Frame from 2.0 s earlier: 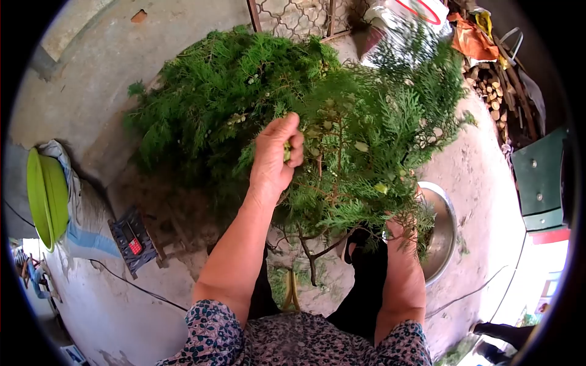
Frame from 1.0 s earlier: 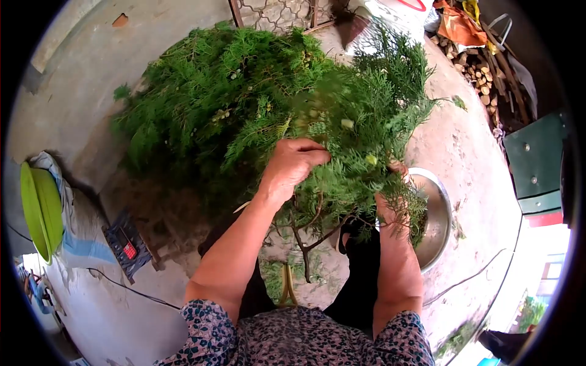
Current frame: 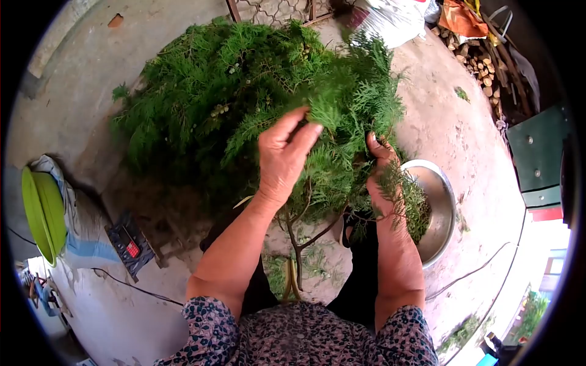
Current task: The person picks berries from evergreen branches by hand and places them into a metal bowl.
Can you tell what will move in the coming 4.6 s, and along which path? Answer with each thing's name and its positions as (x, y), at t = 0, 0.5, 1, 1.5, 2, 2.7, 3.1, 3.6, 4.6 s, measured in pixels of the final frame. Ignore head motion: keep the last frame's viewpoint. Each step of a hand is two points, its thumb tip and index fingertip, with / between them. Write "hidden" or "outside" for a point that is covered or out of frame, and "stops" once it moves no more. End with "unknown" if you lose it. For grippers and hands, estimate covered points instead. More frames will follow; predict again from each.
evergreen branch with berries: (337, 146) (332, 135) (331, 146) (349, 145) (351, 147) (314, 145) (311, 145) (329, 145) (310, 150)
handful of green berries: hidden hidden (235, 126) (287, 147) (280, 154) (270, 162) (242, 161) (249, 170) (266, 169)
left hand: (320, 127)/(319, 111) (285, 113)/(286, 106) (232, 94)/(238, 94) (303, 118)/(308, 122) (332, 156)/(327, 163) (273, 134)/(278, 135) (240, 128)/(246, 132) (247, 136)/(252, 144) (270, 136)/(277, 147)
right hand: (370, 132)/(370, 134) (378, 129)/(377, 135) (383, 136)/(385, 142) (392, 143)/(383, 139) (391, 149)/(382, 145) (388, 136)/(380, 142) (395, 140)/(386, 140) (413, 160)/(400, 167) (392, 133)/(375, 133)

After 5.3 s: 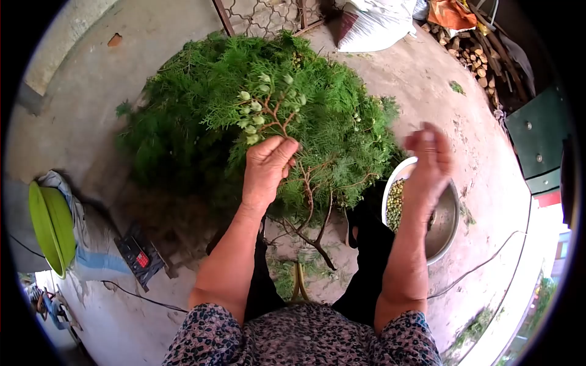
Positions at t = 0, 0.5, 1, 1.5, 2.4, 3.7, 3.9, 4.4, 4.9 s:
evergreen branch with berries: (302, 146) (326, 149) (346, 160) (367, 179) (399, 175) (373, 202) (373, 210) (383, 207) (373, 224)
handful of green berries: hidden hidden (309, 167) (411, 178) (466, 199) hidden hidden hidden hidden
left hand: (294, 144)/(298, 147) (334, 167)/(331, 167) (306, 138)/(321, 152) (421, 152)/(421, 163) (485, 176)/(466, 181) (361, 226)/(350, 222) (360, 227)/(348, 230) (366, 239)/(360, 242) (361, 242)/(360, 238)
right hand: (425, 134)/(426, 125) (330, 154)/(327, 155) (364, 152)/(359, 154) (366, 166)/(361, 164) (399, 173)/(389, 176) (368, 217)/(373, 219) (364, 223)/(372, 226) (368, 230)/(375, 231) (373, 230)/(376, 231)

